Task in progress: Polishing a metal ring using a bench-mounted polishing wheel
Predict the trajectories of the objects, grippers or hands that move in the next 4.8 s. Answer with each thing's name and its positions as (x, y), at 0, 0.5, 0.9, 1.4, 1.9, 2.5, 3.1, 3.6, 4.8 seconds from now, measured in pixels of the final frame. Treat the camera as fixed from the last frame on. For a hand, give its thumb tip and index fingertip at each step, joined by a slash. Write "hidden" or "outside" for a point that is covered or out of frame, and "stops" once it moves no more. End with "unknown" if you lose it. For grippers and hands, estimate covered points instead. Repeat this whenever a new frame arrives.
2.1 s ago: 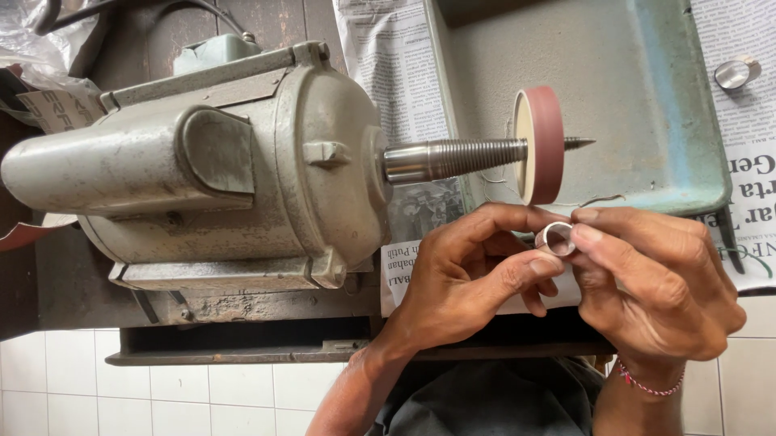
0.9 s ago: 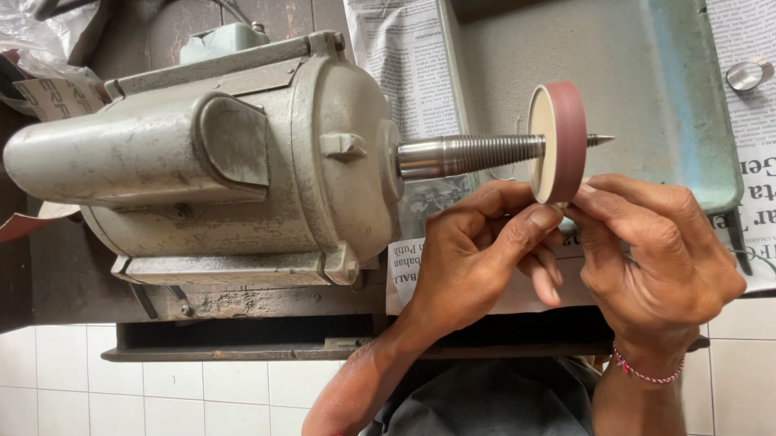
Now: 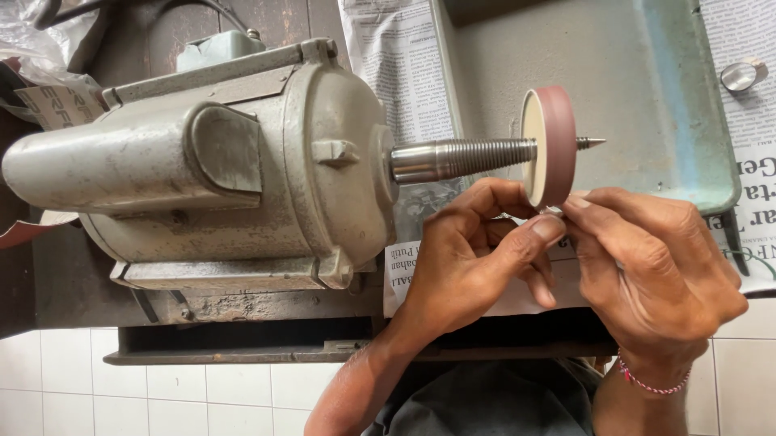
silver metal ring: (552, 211) (557, 210) (558, 207) (561, 211) (565, 216) (556, 209) (561, 216) (565, 222) (560, 206)
left hand: (559, 228)/(551, 208) (555, 222)/(558, 210) (551, 214)/(554, 203) (548, 210)/(553, 200) (560, 237)/(549, 222) (554, 222)/(548, 216) (550, 213)/(551, 202) (560, 249)/(543, 222) (545, 215)/(549, 206)
right hand: (572, 201)/(579, 203) (590, 200)/(584, 194) (577, 195)/(585, 194) (572, 186)/(585, 188) (603, 227)/(600, 211) (583, 201)/(588, 198) (572, 191)/(585, 189) (599, 240)/(595, 227) (573, 195)/(585, 193)

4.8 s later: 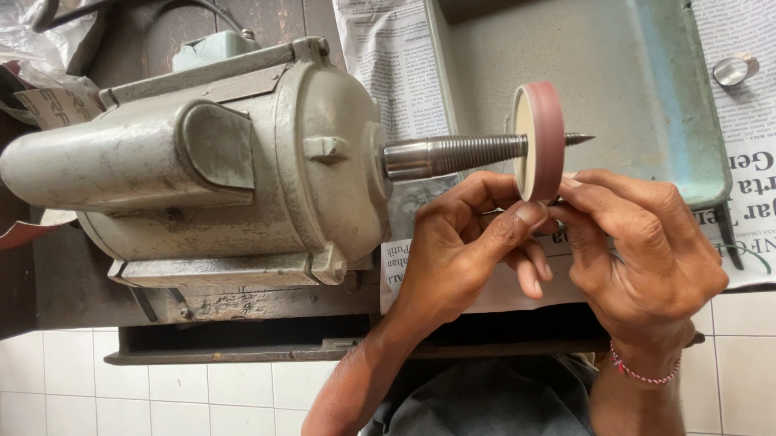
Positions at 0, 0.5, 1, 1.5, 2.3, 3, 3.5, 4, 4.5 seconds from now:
left hand: (535, 210)/(540, 202) (549, 219)/(544, 202) (545, 215)/(548, 209) (537, 208)/(548, 194) (551, 235)/(540, 223) (543, 215)/(546, 204) (538, 208)/(542, 195) (543, 221)/(548, 204) (536, 207)/(538, 194)
right hand: (563, 190)/(575, 188) (577, 201)/(579, 198) (581, 204)/(579, 195) (569, 192)/(574, 188) (589, 222)/(588, 207) (570, 201)/(575, 194) (561, 194)/(571, 187) (576, 202)/(579, 196) (559, 196)/(571, 194)

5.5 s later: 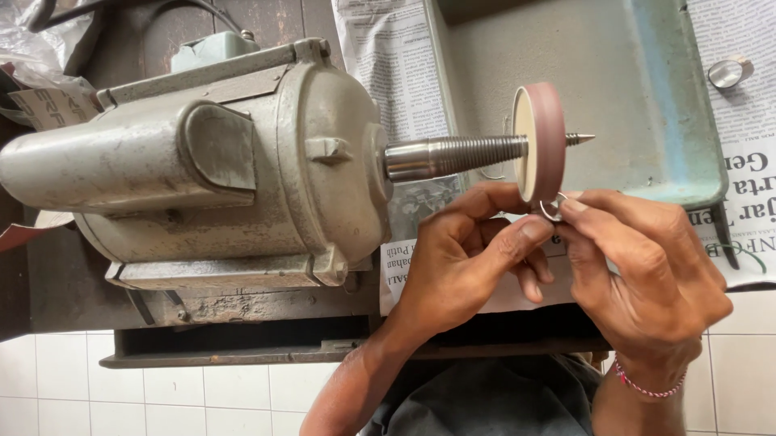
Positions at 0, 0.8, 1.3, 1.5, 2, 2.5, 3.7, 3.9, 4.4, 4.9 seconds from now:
silver metal ring: (553, 207) (546, 206) (546, 203) (546, 207) (548, 220) (548, 230) (547, 217) (549, 212) (544, 208) (544, 202)
left hand: (540, 229)/(543, 206) (541, 218)/(542, 202) (537, 211)/(541, 197) (538, 210)/(538, 196) (545, 246)/(545, 222) (538, 252)/(558, 228) (538, 243)/(527, 213) (548, 240)/(527, 213) (541, 230)/(531, 211) (541, 214)/(536, 201)
right hand: (569, 214)/(575, 207) (570, 204)/(570, 203) (563, 193)/(567, 195) (561, 192)/(568, 194) (568, 227)/(573, 227) (571, 248)/(584, 235) (568, 222)/(571, 213) (570, 217)/(572, 214) (568, 206)/(568, 202) (561, 196)/(567, 192)

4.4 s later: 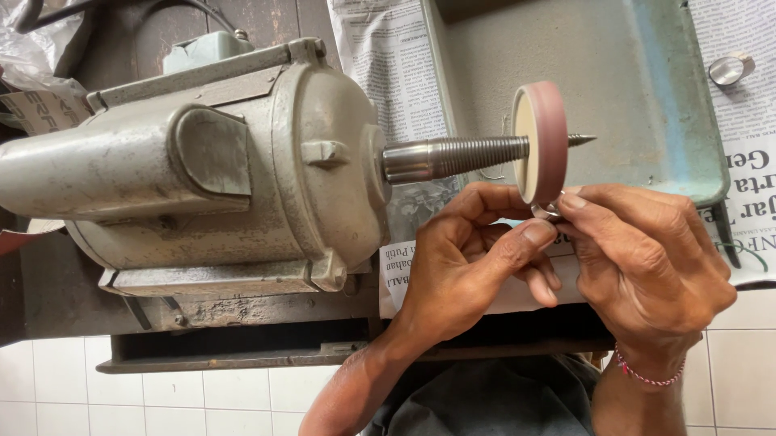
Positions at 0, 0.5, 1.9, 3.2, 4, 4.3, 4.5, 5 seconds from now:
silver metal ring: (547, 210) (547, 204) (562, 227) (548, 205) (558, 225) (555, 230) (552, 226) (544, 209)
left hand: (545, 233)/(534, 213) (544, 216)/(539, 202) (559, 257)/(549, 221) (542, 216)/(538, 208) (551, 254)/(547, 221) (551, 258)/(541, 223) (553, 255)/(532, 223) (547, 223)/(541, 206)
right hand: (572, 207)/(572, 204) (564, 197)/(570, 193) (589, 233)/(588, 231) (563, 193)/(571, 195) (593, 227)/(584, 231) (579, 250)/(584, 234) (573, 231)/(575, 232) (573, 200)/(574, 202)

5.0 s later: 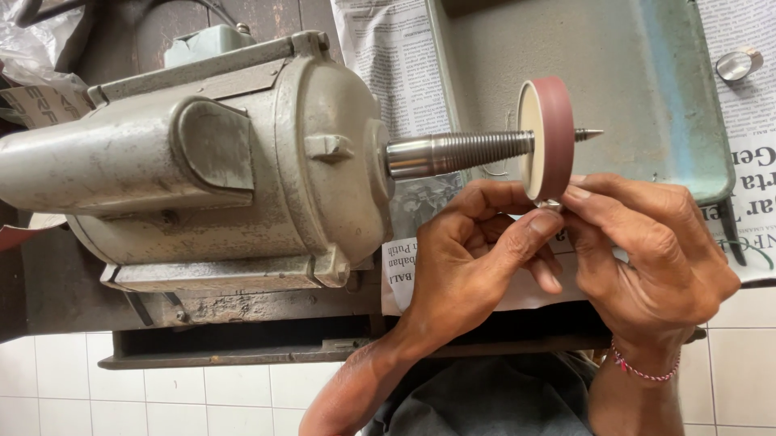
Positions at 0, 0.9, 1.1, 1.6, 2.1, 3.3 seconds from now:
silver metal ring: (549, 205) (563, 212) (571, 230) (562, 225) (560, 234) (552, 226)
left hand: (553, 219)/(546, 202) (561, 241)/(558, 222) (566, 262)/(564, 219) (557, 253)/(558, 212) (555, 262)/(545, 230) (523, 232)/(546, 215)
right hand: (579, 195)/(580, 198) (586, 205)/(591, 217) (597, 230)/(602, 240) (587, 234)/(595, 230) (598, 231)/(585, 220) (570, 241)/(580, 225)

